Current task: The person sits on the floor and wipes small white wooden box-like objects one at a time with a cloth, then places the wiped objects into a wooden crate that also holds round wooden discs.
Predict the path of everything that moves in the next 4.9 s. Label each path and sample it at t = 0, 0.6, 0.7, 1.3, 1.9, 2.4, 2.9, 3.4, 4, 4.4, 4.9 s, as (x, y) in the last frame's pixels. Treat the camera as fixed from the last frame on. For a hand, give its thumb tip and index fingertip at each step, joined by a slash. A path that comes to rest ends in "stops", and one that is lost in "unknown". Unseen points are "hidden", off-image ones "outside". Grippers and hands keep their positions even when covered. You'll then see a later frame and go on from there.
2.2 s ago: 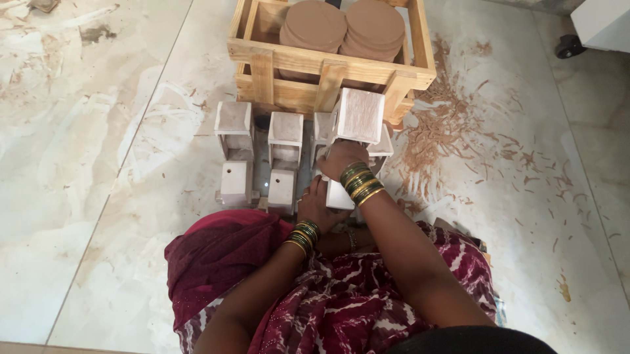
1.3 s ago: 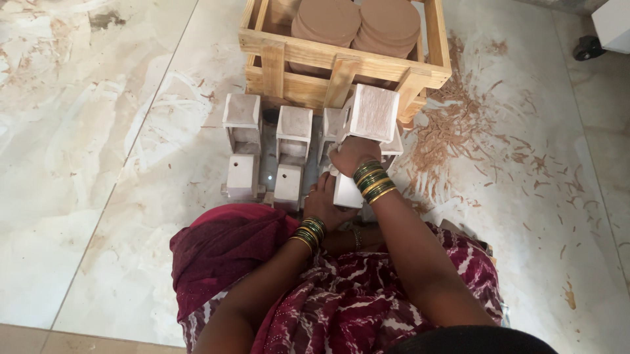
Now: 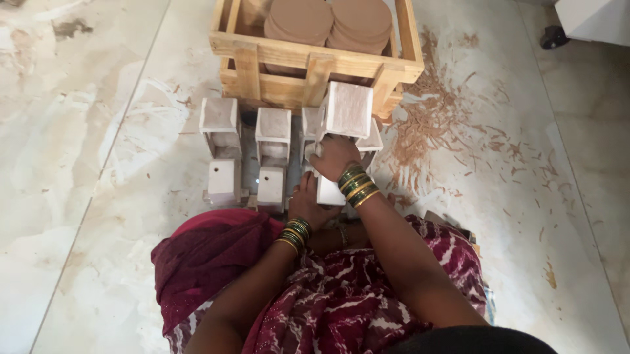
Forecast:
right hand: (312, 157)/(321, 149) (310, 156)/(320, 144) (309, 156)/(321, 147) (312, 157)/(324, 151) (309, 155)/(320, 144) (309, 158)/(323, 155) (311, 153)/(326, 136) (312, 161)/(323, 142) (311, 156)/(324, 137) (312, 159)/(323, 136) (313, 159)/(323, 143)

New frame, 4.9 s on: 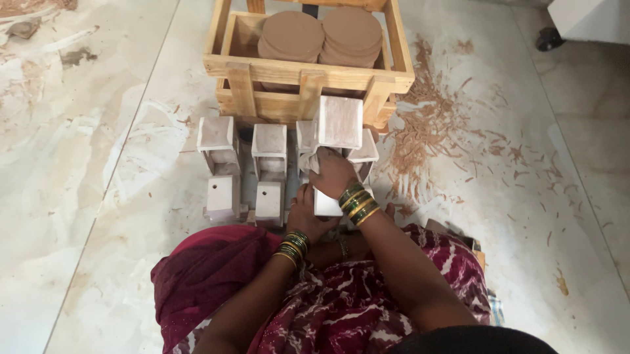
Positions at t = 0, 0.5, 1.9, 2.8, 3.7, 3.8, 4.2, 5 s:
crumpled beige cloth: (310, 162) (307, 163) (371, 213) (375, 218) (400, 230) (389, 236) (349, 251) (352, 254)
left hand: (339, 219)/(309, 183) (339, 218)/(309, 183) (330, 218)/(302, 176) (319, 243)/(304, 232) (364, 251)/(366, 234) (359, 252)/(350, 236) (326, 258)/(325, 249) (329, 251)/(316, 229)
right hand: (310, 172)/(320, 157) (302, 165)/(321, 158) (390, 199)/(370, 196) (393, 202)/(374, 196) (420, 217)/(401, 204) (410, 221)/(396, 208) (366, 233)/(346, 233) (367, 237)/(350, 230)

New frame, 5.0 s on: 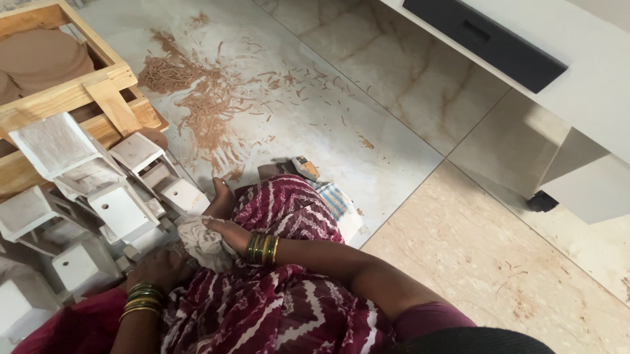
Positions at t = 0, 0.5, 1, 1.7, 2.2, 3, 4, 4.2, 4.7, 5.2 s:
white wooden toy tractor body: (89, 181) (89, 181) (89, 181) (91, 177) (84, 177) (96, 175) (101, 178) (105, 179) stops
crumpled beige cloth: (205, 242) (208, 244) (211, 243) (152, 175) (173, 197) (108, 202) (124, 183) (159, 184) (150, 150) (152, 143)
left hand: (191, 257)/(169, 251) (192, 255)/(166, 253) (196, 254)/(179, 253) (159, 231)/(110, 210) (166, 223)/(124, 198) (168, 227)/(113, 212) (172, 225)/(113, 209) (175, 228)/(116, 212) (175, 229)/(120, 212) (175, 230)/(121, 211)
right hand: (202, 219)/(191, 226) (205, 220)/(197, 226) (206, 224)/(200, 233) (155, 184)/(143, 162) (180, 206)/(161, 187) (101, 208)/(112, 200) (151, 190)/(126, 182) (175, 192)/(158, 184) (159, 164)/(147, 154) (171, 158)/(155, 153)

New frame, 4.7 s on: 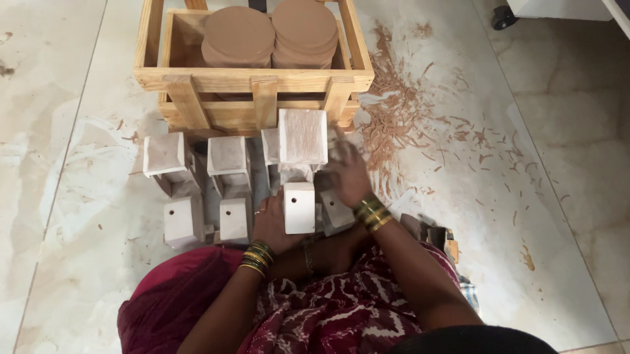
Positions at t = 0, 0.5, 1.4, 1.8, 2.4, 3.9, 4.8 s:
crumpled beige cloth: (336, 152) (336, 142) (332, 129) (347, 154) (350, 141) (302, 177) (327, 244)
right hand: (334, 168)/(331, 153) (342, 163)/(332, 151) (332, 138)/(327, 123) (347, 168)/(342, 159) (346, 164)/(344, 139) (302, 198)/(314, 183) (329, 235)/(328, 223)

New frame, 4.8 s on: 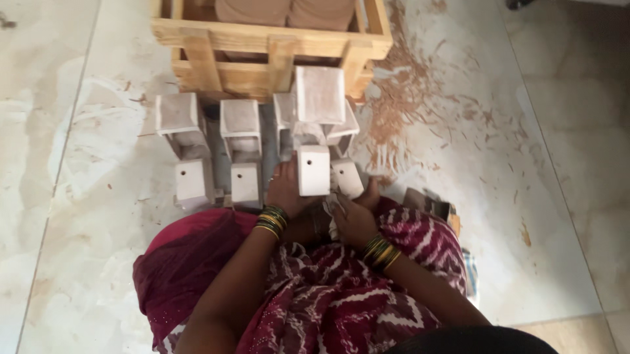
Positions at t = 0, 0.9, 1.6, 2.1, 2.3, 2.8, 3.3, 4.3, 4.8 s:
white wooden toy tractor body: (315, 133) (301, 133) (307, 133) (307, 133) (309, 132) (310, 132) (316, 130) (307, 130) (314, 126)
crumpled beige cloth: (335, 213) (337, 205) (338, 178) (332, 208) (338, 194) (311, 94) (319, 102) (305, 207) (282, 167)
left hand: (321, 198)/(293, 153) (300, 206)/(271, 175) (309, 204)/(278, 172) (308, 206)/(277, 171) (320, 204)/(279, 169) (327, 193)/(308, 158) (325, 193)/(312, 158) (297, 200)/(281, 180) (287, 174)/(284, 157)
right hand: (337, 204)/(337, 193) (333, 205)/(333, 189) (331, 188)/(332, 168) (329, 199)/(331, 182) (335, 186)/(341, 168) (316, 108)/(311, 87) (329, 122)/(314, 103) (338, 217)/(334, 195) (301, 166)/(317, 133)

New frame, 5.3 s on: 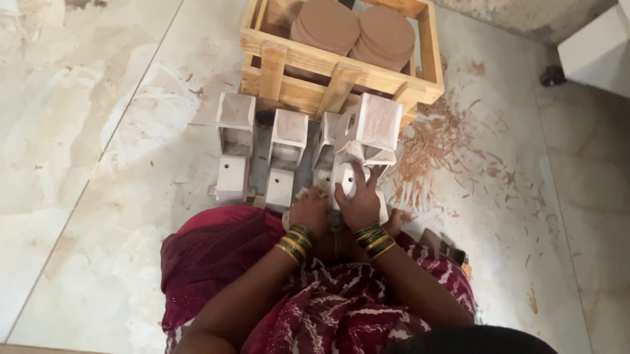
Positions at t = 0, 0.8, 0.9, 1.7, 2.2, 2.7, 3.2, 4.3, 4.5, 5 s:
crumpled beige cloth: (313, 192) (322, 177) (317, 162) (324, 173) (351, 119) (330, 136) (327, 155) (317, 185) (341, 199) (348, 189)
left hand: (324, 204)/(323, 194) (319, 184)/(318, 165) (318, 172)/(316, 153) (322, 177)/(322, 159) (348, 129)/(356, 109) (330, 134)/(331, 122) (323, 155)/(324, 147) (302, 179)/(316, 173) (333, 194)/(349, 197) (266, 317)/(252, 309)
right hand: (336, 186)/(354, 160) (346, 179)/(357, 164) (349, 179)/(360, 164) (345, 178)/(355, 163) (339, 177)/(350, 158) (331, 180)/(344, 158) (334, 180)/(345, 157) (316, 214)/(324, 183) (345, 216)/(343, 192) (354, 212)/(341, 193)

